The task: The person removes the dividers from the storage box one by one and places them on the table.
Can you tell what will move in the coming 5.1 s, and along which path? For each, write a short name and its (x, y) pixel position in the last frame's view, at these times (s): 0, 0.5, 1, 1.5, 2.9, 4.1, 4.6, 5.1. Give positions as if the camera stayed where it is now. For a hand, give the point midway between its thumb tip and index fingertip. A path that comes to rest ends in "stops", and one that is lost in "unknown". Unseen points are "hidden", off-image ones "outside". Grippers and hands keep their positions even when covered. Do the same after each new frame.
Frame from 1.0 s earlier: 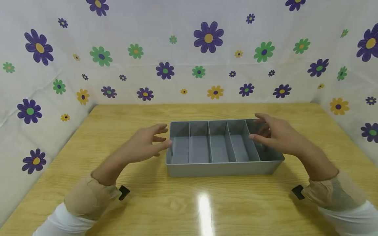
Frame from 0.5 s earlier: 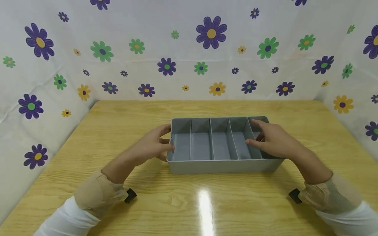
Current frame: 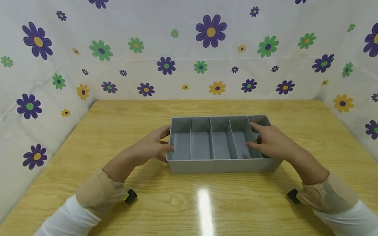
gray plastic divider: (253, 137) (250, 138) (249, 138) (249, 138) (253, 132) (258, 131) (264, 125) (291, 99)
right hand: (238, 133) (237, 134) (237, 134) (237, 132) (244, 121) (250, 118) (258, 111) (286, 94)

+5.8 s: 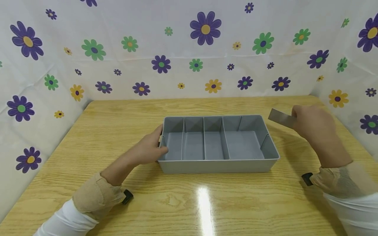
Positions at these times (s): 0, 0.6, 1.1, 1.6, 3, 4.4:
gray plastic divider: (285, 119) (281, 130) (280, 130) (279, 128) (271, 102) (272, 98)
right hand: (282, 121) (277, 132) (272, 133) (267, 133) (252, 110) (216, 143)

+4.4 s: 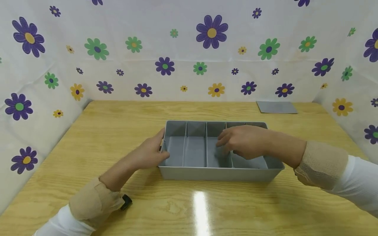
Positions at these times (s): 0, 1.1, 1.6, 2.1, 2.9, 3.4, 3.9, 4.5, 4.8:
gray plastic divider: (229, 147) (236, 136) (253, 106) (277, 102) (279, 124) (282, 125) (279, 120) (282, 116) (282, 116)
right hand: (220, 148) (227, 124) (251, 103) (268, 108) (273, 127) (270, 127) (267, 125) (258, 108) (224, 114)

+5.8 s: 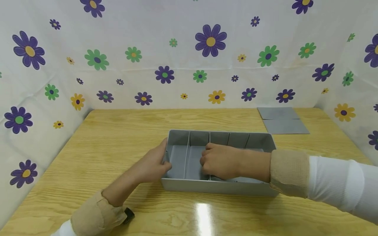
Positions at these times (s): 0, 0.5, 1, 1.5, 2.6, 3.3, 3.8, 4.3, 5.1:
gray plastic storage box: (221, 180) (221, 178) (222, 172) (224, 164) (214, 162) stops
gray plastic divider: (210, 156) (210, 156) (211, 146) (229, 123) (298, 142) (286, 146) (286, 143) (295, 143) (295, 143)
left hand: (167, 147) (167, 147) (167, 146) (167, 147) (158, 146) stops
right hand: (206, 168) (206, 167) (206, 161) (217, 125) (273, 134) (267, 146) (268, 144) (261, 132) (180, 143)

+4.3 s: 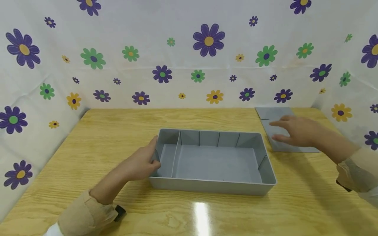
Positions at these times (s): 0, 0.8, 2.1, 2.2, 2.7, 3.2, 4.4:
gray plastic storage box: (211, 163) (212, 164) (211, 174) (210, 173) (212, 163) stops
gray plastic divider: (177, 154) (177, 154) (176, 155) (176, 154) (185, 136) (293, 87) hidden
right hand: (259, 132) (178, 144) (174, 166) (174, 165) (184, 134) (270, 82) unknown

